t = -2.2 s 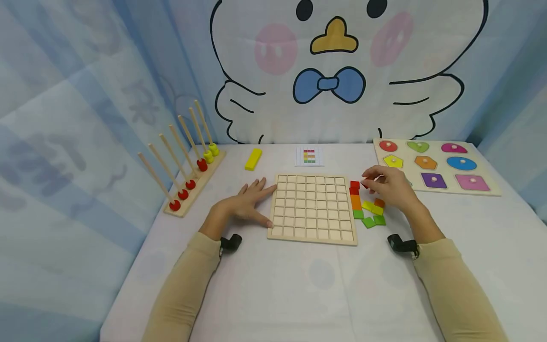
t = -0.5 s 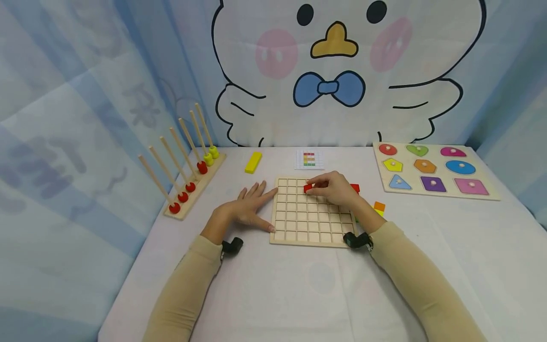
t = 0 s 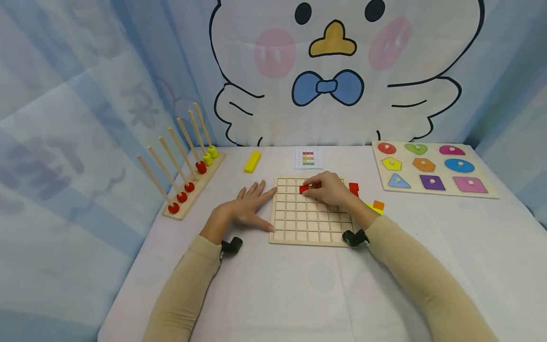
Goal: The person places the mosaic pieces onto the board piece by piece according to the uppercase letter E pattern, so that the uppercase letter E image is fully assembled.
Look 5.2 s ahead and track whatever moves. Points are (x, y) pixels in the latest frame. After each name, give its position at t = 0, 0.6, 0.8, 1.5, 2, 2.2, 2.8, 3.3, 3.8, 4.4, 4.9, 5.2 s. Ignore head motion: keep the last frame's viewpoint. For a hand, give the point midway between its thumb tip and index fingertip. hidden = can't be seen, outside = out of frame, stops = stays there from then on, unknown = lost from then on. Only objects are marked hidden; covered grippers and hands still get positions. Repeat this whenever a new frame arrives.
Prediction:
right hand: (304, 189) (302, 190) (302, 190) (302, 189) (301, 188) (302, 181) (326, 169) (343, 166) (351, 172) (356, 183) stops

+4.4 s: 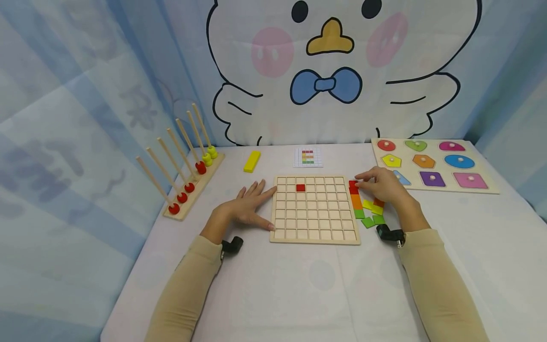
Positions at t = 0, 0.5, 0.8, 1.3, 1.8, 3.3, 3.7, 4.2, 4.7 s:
red square mosaic tile: (353, 183) (355, 182) (357, 182) (357, 179) (344, 178) (312, 180) (312, 185) stops
right hand: (356, 181) (358, 182) (359, 183) (357, 179) (346, 180) (316, 181) (315, 186) stops

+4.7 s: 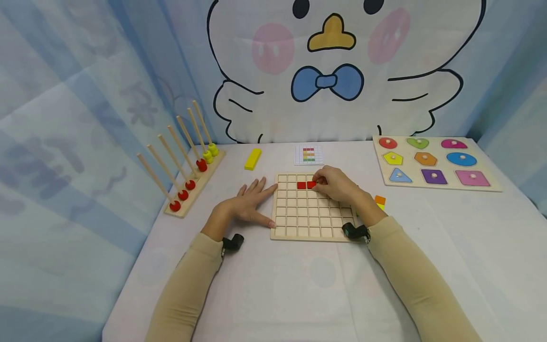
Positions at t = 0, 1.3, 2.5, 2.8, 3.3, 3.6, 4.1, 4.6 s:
red square mosaic tile: (355, 189) (355, 189) (354, 189) (354, 189) (355, 187) (355, 182) (352, 177) (343, 170)
right hand: (314, 185) (333, 171) (351, 185) (352, 186) (353, 186) (354, 181) (352, 173) (343, 171)

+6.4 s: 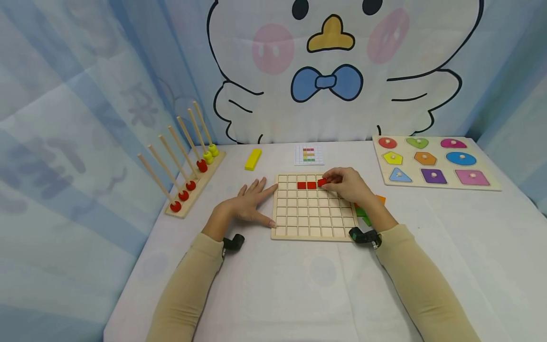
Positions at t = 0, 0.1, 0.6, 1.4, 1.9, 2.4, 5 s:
right hand: (324, 182) (324, 182) (323, 183) (324, 181) (327, 175) (342, 177) (365, 200)

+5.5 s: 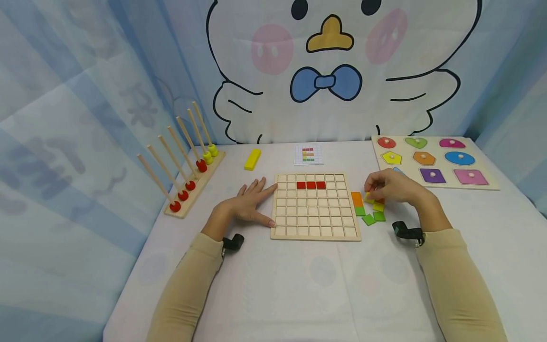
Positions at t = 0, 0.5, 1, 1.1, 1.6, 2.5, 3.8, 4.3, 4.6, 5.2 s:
yellow square mosaic tile: (369, 198) (357, 182) (345, 182) (342, 182) (321, 176) (303, 186) (301, 193) stops
right hand: (366, 194) (358, 181) (347, 182) (344, 182) (325, 178) (307, 187) (304, 194) (302, 190) (301, 184) (317, 180)

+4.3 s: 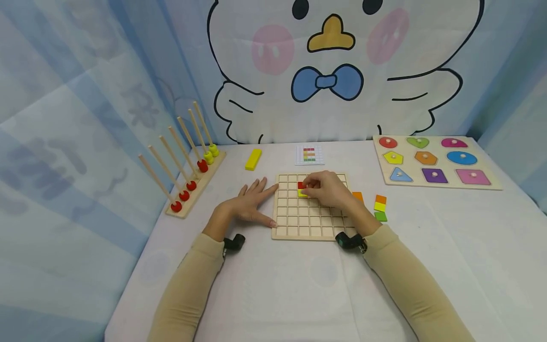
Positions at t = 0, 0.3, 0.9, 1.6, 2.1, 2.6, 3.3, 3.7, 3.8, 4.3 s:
right hand: (303, 190) (302, 184) (318, 181) (349, 179) (367, 189) (378, 201) (377, 205) (376, 206) (376, 205) (373, 202)

